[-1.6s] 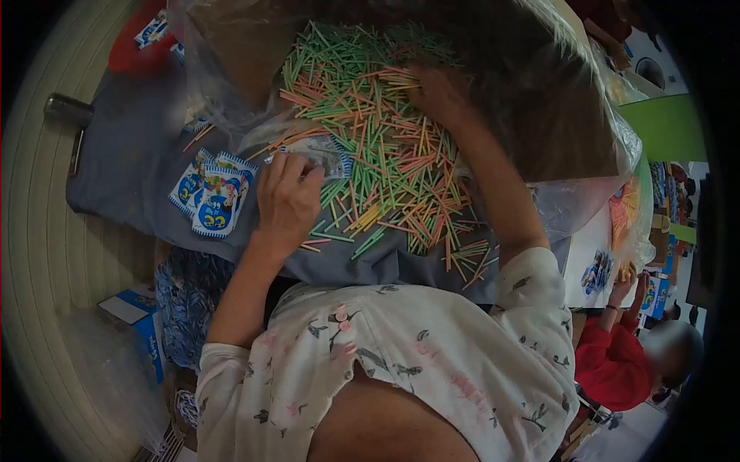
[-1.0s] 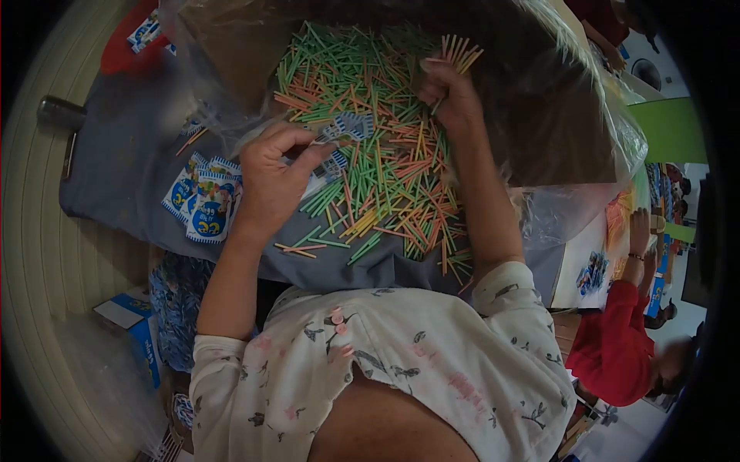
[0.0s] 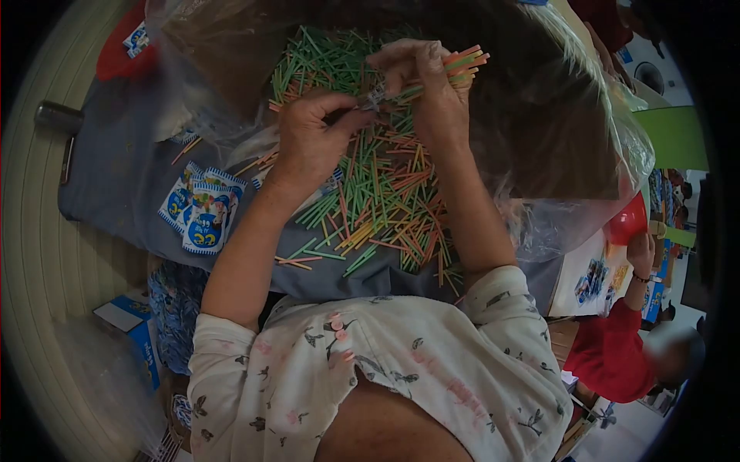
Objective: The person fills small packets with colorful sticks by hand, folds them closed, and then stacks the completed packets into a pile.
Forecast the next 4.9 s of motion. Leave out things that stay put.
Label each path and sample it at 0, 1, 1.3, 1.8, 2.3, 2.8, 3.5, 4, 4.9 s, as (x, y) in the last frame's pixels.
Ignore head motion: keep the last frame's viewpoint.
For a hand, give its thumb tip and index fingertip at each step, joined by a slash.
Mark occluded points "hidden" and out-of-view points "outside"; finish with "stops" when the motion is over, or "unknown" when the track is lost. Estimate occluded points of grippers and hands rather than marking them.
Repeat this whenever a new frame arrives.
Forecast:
blue and white packet: (368, 102) (390, 96) (403, 76) (400, 80) (271, 188) (212, 221) stops
blue and white packet: hidden hidden hidden hidden hidden (304, 169) (303, 172) (303, 175) (362, 118)
bunch of colorful sticks: (449, 69) (461, 55) (466, 56) hidden hidden hidden hidden hidden hidden
bunch of colorful sticks: hidden hidden hidden hidden hidden hidden hidden (482, 71) (444, 96)
left hand: (368, 119)/(362, 110) (379, 111)/(378, 99) (395, 95)/(389, 83) (402, 88)/(404, 77) (251, 182)/(257, 175) (316, 202)/(313, 186) (302, 194)/(306, 186) (290, 198)/(296, 183) (357, 136)/(352, 127)
right hand: (436, 41)/(389, 45) (449, 31)/(400, 41) (444, 25)/(401, 33) (411, 48)/(379, 40) (350, 125)/(321, 94) (456, 105)/(439, 87) (456, 101)/(457, 95) (454, 70)/(448, 64) (416, 59)/(364, 70)

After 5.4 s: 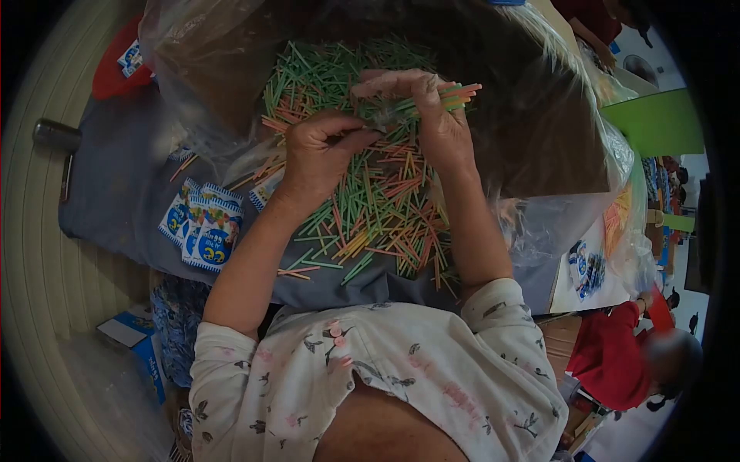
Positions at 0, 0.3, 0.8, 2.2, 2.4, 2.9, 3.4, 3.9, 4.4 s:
blue and white packet: (378, 119) (381, 110) (344, 136) (217, 249) stops
bunch of colorful sticks: (439, 99) (416, 84) hidden hidden hidden hidden hidden hidden hidden
left hand: (371, 139)/(366, 131) (374, 124)/(373, 114) (336, 151)/(340, 137) (294, 201)/(295, 195) (301, 211)/(302, 204) (294, 207)/(294, 203) (287, 202)/(288, 199) stops
right hand: (416, 75)/(370, 87) (400, 69)/(364, 66) (349, 138)/(329, 104) (397, 89)/(409, 64) (395, 88)/(404, 60) (385, 106)/(384, 68) (396, 122)/(394, 81) (394, 121)/(382, 79) (391, 117)/(388, 91)

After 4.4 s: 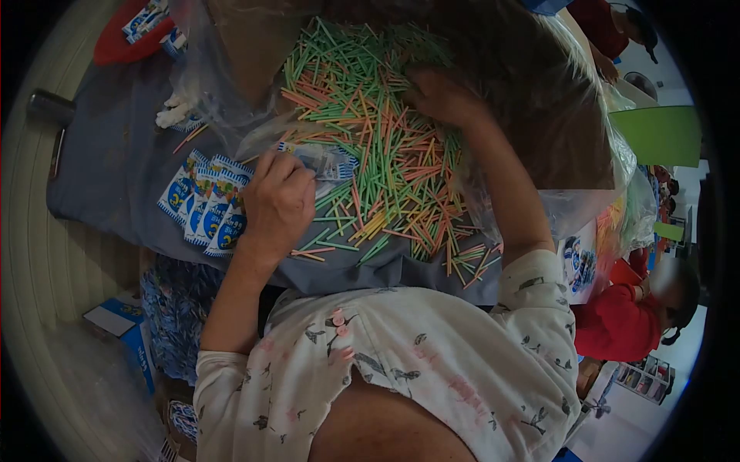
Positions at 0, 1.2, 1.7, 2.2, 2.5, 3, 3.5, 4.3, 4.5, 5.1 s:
blue and white packet: (317, 162) (390, 122) (423, 101) (427, 89) (431, 88) (335, 193) (240, 186) (233, 202) stops
bunch of colorful sticks: hidden (509, 84) (479, 85) (465, 73) hidden hidden hidden hidden hidden hidden
left hand: (308, 180)/(307, 178) (371, 140)/(368, 127) (410, 118)/(407, 106) (416, 107)/(413, 91) (426, 99)/(429, 83) (328, 200)/(334, 184) (237, 192)/(228, 161) (321, 197)/(322, 182) (320, 191)/(319, 185) (328, 187)/(327, 178)
right hand: (410, 103)/(408, 77) (515, 60)/(486, 66) (472, 58)/(429, 68) (450, 54)/(407, 54) (442, 50)/(400, 44) (365, 208)/(339, 156) (400, 103)/(406, 90) (423, 38)/(419, 28) (416, 61)/(420, 41) (430, 74)/(435, 61)

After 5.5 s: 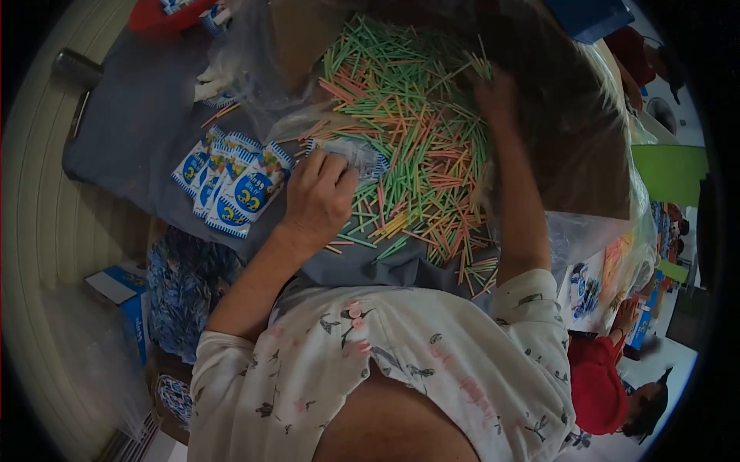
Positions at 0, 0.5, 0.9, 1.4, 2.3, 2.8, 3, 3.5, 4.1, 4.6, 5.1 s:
blue and white packet: (345, 159) (341, 160) (417, 117) (453, 110) (420, 124) (422, 148) (388, 166) (306, 187) (259, 197) (263, 221) (301, 247)
bunch of colorful sticks: (481, 66) (518, 85) (520, 104) (512, 107) hidden hidden hidden hidden hidden hidden hidden
green stick: hidden hidden hidden hidden (543, 107) (544, 137) (518, 149) (641, 183) hidden hidden hidden
left hand: (341, 183)/(347, 171) (332, 176)/(334, 172) (398, 137)/(391, 126) (439, 124)/(436, 116) (405, 140)/(406, 120) (411, 150)/(419, 140) (365, 157)/(378, 150) (277, 179)/(282, 167) (249, 185)/(248, 181) (243, 214)/(241, 204) (298, 255)/(288, 225)
right hand: (459, 67)/(473, 54) (502, 70)/(476, 60) (538, 76)/(482, 59) (485, 78)/(438, 74) (579, 92)/(514, 38) (564, 112)/(508, 74) (561, 118)/(505, 83) (685, 201)/(665, 143) (557, 139)/(563, 122) (476, 95)/(472, 72) (333, 247)/(294, 222)

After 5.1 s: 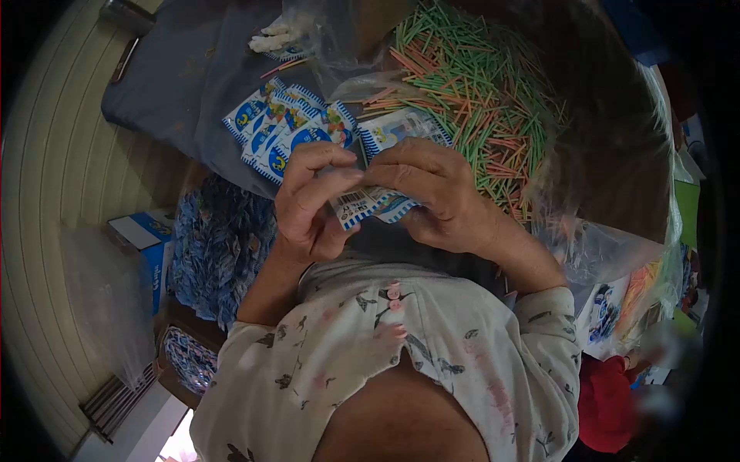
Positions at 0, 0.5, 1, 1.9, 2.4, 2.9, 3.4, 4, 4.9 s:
blue and white packet: (368, 200) (369, 203) (382, 197) (391, 191) (393, 183) (379, 205) (355, 172) (292, 143) (289, 148)
left hand: (362, 209)/(357, 175) (364, 202)/(367, 179) (360, 205)/(381, 186) (378, 195)/(398, 183) (381, 196)/(394, 180) (349, 208)/(369, 189) (347, 196)/(343, 178) (292, 136)/(290, 107) (403, 157)/(408, 145)
right hand: (394, 209)/(364, 174) (403, 233)/(393, 202) (425, 213)/(429, 206) (428, 203)/(426, 192) (437, 200)/(436, 192) (501, 159)/(506, 128) (394, 208)/(387, 178) (535, 76)/(539, 66) (495, 47)/(509, 36)

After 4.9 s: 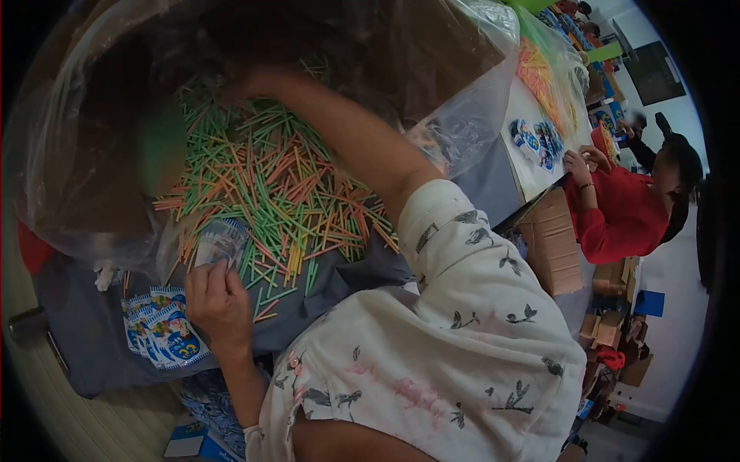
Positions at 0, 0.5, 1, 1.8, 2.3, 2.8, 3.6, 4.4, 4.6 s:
blue and white packet: (220, 247) (220, 246) (221, 248) (217, 251) (213, 258) (213, 261) (214, 258) (242, 176) (250, 177)
bunch of colorful sticks: hidden hidden hidden hidden (248, 37) (251, 75) (249, 71) (268, 126) (264, 141)
left hand: (228, 270)/(221, 262) (220, 269)/(217, 263) (223, 272)/(222, 267) (231, 276)/(225, 271) (222, 283)/(219, 278) (220, 292)/(214, 281) (211, 285)/(203, 278) (247, 199)/(234, 189) (249, 202)/(239, 188)
right hand: (203, 104)/(211, 71) (221, 69)/(215, 54) (190, 83)/(182, 64) (223, 94)/(219, 62) (248, 65)/(254, 47) (231, 96)/(239, 76) (224, 99)/(229, 92) (240, 106)/(203, 154) (230, 147)/(201, 175)

